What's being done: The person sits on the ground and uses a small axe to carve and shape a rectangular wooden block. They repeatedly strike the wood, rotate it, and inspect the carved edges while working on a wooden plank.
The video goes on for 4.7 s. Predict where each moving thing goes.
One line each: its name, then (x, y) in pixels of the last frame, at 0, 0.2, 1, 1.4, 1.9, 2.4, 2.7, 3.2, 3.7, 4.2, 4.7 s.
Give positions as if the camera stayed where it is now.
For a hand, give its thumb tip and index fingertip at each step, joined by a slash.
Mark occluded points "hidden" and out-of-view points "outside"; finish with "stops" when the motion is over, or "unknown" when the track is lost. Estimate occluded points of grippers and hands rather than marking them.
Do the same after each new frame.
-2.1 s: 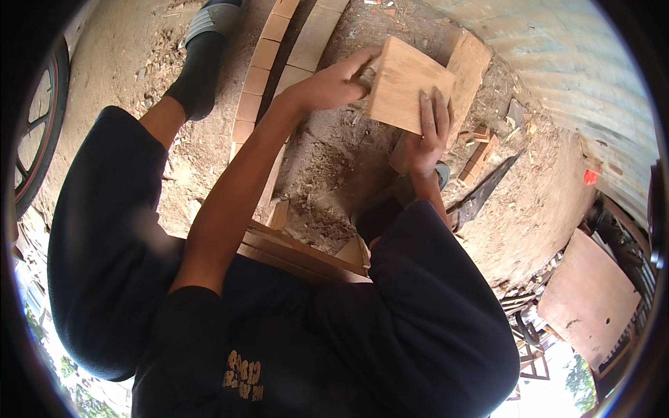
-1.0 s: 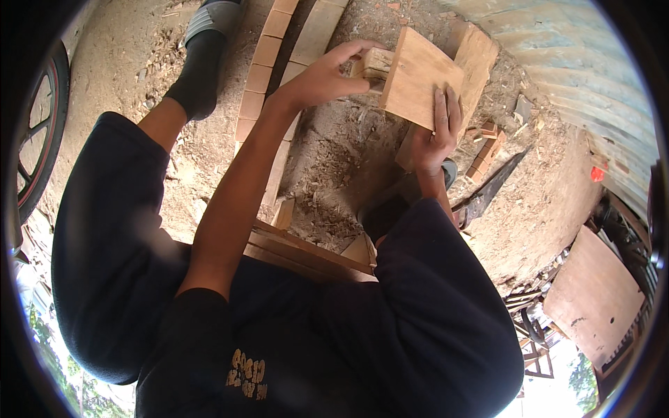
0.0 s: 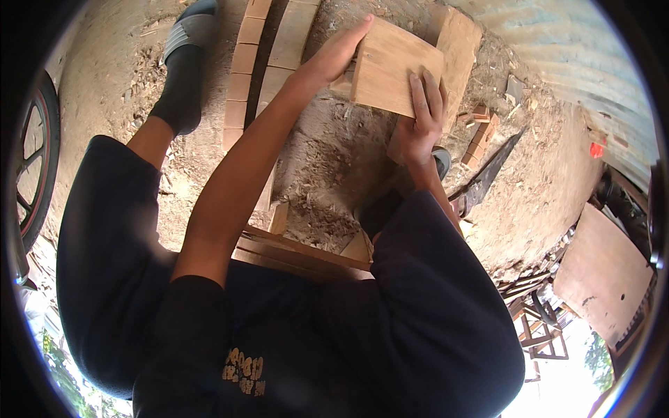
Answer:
small wooden stool (board with block legs): (395, 69) (396, 70) (406, 71) (411, 72) (404, 72) (405, 73) (405, 72) (403, 73) (400, 81) (391, 89) (394, 83)
left hand: (369, 15)/(383, 33) (364, 15)/(384, 30) (369, 24)/(379, 37) (376, 24)/(384, 44) (382, 32)/(382, 53) (383, 34)/(382, 54) (387, 40)/(381, 53) (380, 40)/(378, 60) (385, 48)/(380, 63) (380, 54)/(375, 61) (384, 46)/(379, 53)
right hand: (409, 113)/(409, 76) (407, 112)/(408, 76) (420, 115)/(418, 77) (422, 113)/(421, 77) (419, 113)/(416, 78) (420, 112)/(417, 78) (420, 112)/(417, 78) (418, 110)/(417, 76) (439, 208)/(457, 203) (406, 226)/(415, 220) (440, 75)/(427, 79)

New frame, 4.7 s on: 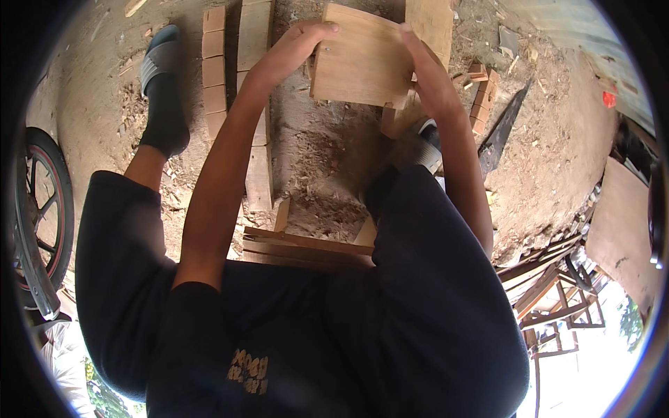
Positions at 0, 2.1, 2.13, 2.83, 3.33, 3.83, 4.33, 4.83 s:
small wooden stool (board with block legs): (363, 57) (360, 63) (355, 60) (375, 57) (368, 41) (362, 48) (361, 48) (354, 48)
small axe with wooden handle: (440, 184) (433, 195) (430, 191) (578, 161) (393, 89) (374, 69) (371, 67) (353, 74)
left hand: (335, 23)/(339, 31) (321, 28)/(321, 42) (319, 28)/(320, 41) (349, 31)/(349, 42) (349, 30)/(351, 43) (353, 32)/(356, 43) (349, 32)/(352, 46) (344, 28)/(348, 44)
right hand: (409, 37)/(402, 45) (411, 206)/(426, 204) (405, 207)/(420, 205) (565, 175)/(558, 162) (378, 128)/(408, 101) (358, 117)/(390, 90) (356, 117)/(386, 89) (345, 128)/(375, 94)

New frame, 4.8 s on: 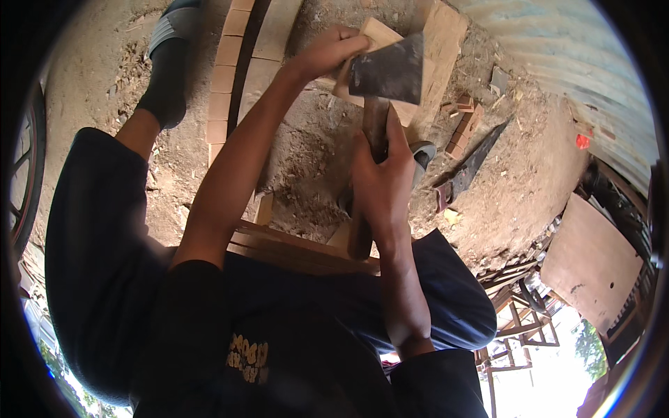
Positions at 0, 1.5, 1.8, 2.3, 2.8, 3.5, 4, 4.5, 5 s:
small wooden stool (board with block legs): (374, 63) (384, 59) (393, 56) (389, 55) (390, 50) (388, 58) (375, 56) (387, 58) (384, 66)
small axe with wooden handle: (384, 88) (382, 104) (415, 98) (418, 88) (411, 84) (400, 100) (397, 85) (404, 89) (429, 86)
left hand: (372, 42)/(368, 58) (374, 38)/(371, 55) (370, 41)/(368, 60) (370, 43)/(367, 50) (363, 43)/(365, 45) (367, 17)/(377, 43) (361, 43)/(364, 32) stops
right hand: (358, 133)/(387, 109) (350, 143)/(376, 124) (380, 123)/(399, 105) (381, 117)/(405, 103) (385, 117)/(385, 113) (372, 131)/(387, 116) (375, 108)/(373, 121) (372, 112)/(376, 119) (377, 100)/(373, 111)

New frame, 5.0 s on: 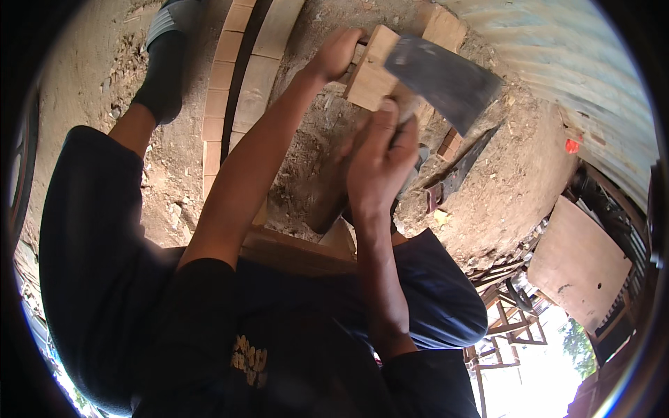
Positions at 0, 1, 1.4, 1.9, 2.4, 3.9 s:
small axe with wooden handle: (429, 92) (407, 88) (443, 97) (392, 87) (389, 83) (434, 177)
left hand: (360, 42)/(365, 34) (357, 41)/(363, 34) (356, 41)/(361, 35) (363, 37)/(366, 36) (362, 42)/(368, 37) (341, 74)/(343, 29)
right hand: (377, 103)/(372, 114) (365, 106)/(374, 112) (377, 107)/(381, 117) (367, 114)/(378, 117) (366, 110)/(382, 117) (405, 188)/(407, 189)

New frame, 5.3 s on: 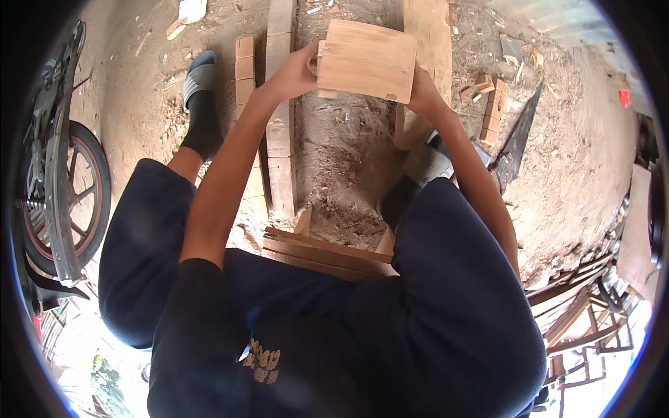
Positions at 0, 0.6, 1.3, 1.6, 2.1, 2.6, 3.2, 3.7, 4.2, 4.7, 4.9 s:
small wooden stool (board with block legs): (366, 62) (371, 65) (372, 70) (372, 66) (372, 66) (372, 66) (348, 49) (341, 49) (347, 49) (376, 67) (384, 67)
left hand: (335, 86)/(331, 41) (333, 82)/(337, 43) (338, 91)/(336, 49) (330, 94)/(321, 46) (278, 81)/(271, 81) (358, 106)/(393, 39) (334, 78)/(376, 30) (328, 77)/(371, 29) (332, 77)/(375, 27) (355, 93)/(390, 34) (371, 85)/(390, 35)
right hand: (376, 88)/(390, 47) (389, 89)/(392, 61) (451, 132)/(457, 117) (488, 206)/(491, 204) (463, 227)/(470, 224) (443, 168)/(451, 154) (347, 70)/(364, 39) (344, 71)/(362, 46) (346, 74)/(364, 50) (454, 129)/(470, 129) (439, 164)/(457, 167)

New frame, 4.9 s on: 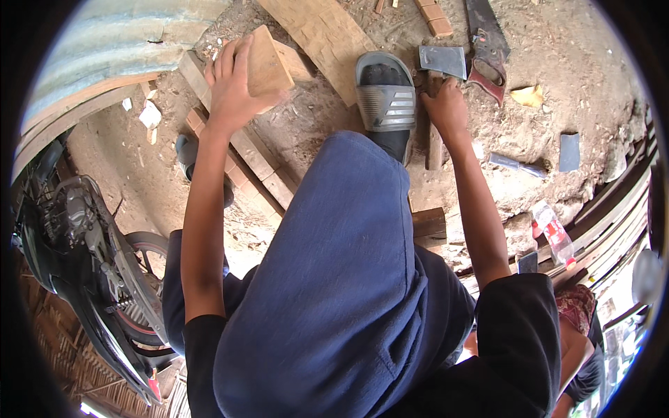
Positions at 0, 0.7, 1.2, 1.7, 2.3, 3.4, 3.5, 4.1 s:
small wooden stool (board with block legs): (266, 66) (263, 80) (270, 87) (226, 93) (219, 96) (237, 84) (235, 83) (224, 55)
small axe with wooden handle: (441, 69) (326, 16) (266, 47) (476, 93) (468, 101) stops
left hand: (276, 84)/(251, 39) (243, 45)/(245, 60) (250, 49)/(251, 50) (190, 65)/(200, 63) (179, 82)/(194, 76) (258, 119)/(242, 103) (258, 114)/(242, 100) (230, 78)/(215, 72)
right hand: (422, 94)/(445, 84) (337, 55)/(347, 42) (305, 79)/(304, 53) (459, 114)/(467, 117) (426, 83)/(434, 75) (268, 81)/(263, 49) (268, 82)/(264, 49) (255, 60)/(271, 30)

